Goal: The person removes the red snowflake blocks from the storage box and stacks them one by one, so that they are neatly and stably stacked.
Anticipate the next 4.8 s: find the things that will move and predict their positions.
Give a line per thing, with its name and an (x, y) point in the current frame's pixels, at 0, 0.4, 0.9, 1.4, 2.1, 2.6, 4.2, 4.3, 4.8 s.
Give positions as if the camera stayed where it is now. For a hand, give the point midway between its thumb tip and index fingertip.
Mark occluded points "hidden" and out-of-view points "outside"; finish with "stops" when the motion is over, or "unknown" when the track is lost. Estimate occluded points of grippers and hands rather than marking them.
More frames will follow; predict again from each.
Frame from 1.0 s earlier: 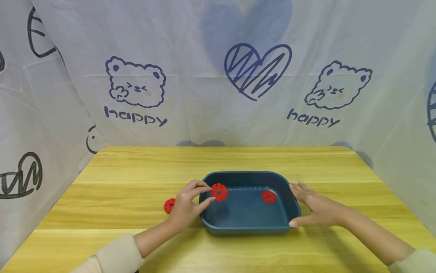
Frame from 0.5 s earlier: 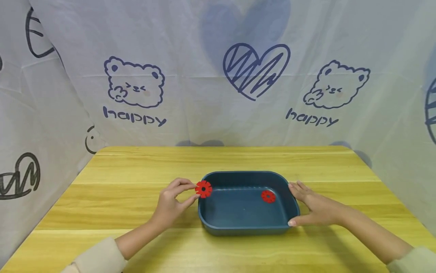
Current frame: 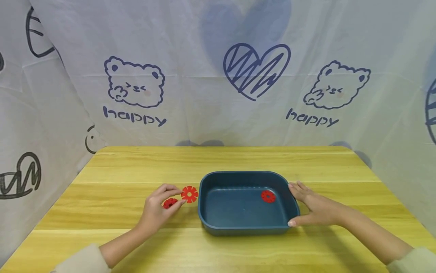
red snowflake block: (189, 194) (180, 199) (171, 202) stops
left hand: (184, 195) (176, 199) (167, 202) (167, 203) (168, 204) (167, 205) (165, 191) (166, 185) (181, 169)

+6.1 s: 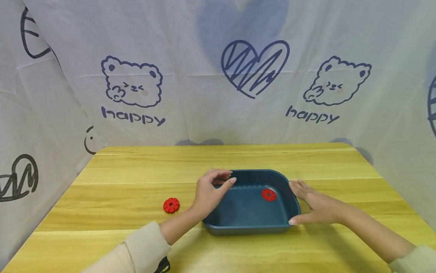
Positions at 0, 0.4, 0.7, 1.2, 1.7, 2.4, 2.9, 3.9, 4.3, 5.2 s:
left hand: (232, 174) (243, 176) (251, 176) (262, 177) (265, 181) (259, 191) (259, 191) (259, 195) stops

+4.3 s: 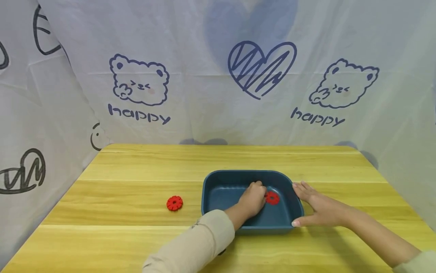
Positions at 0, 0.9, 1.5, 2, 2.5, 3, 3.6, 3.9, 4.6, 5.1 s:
red snowflake block: (272, 198) (271, 199) (269, 200) (266, 200) (255, 196) (244, 190) (233, 187) (226, 189) (210, 189) (191, 189)
left hand: (261, 195) (261, 198) (262, 195) (259, 195) (248, 192) (237, 189) (226, 188) (220, 189) (204, 189) (186, 190)

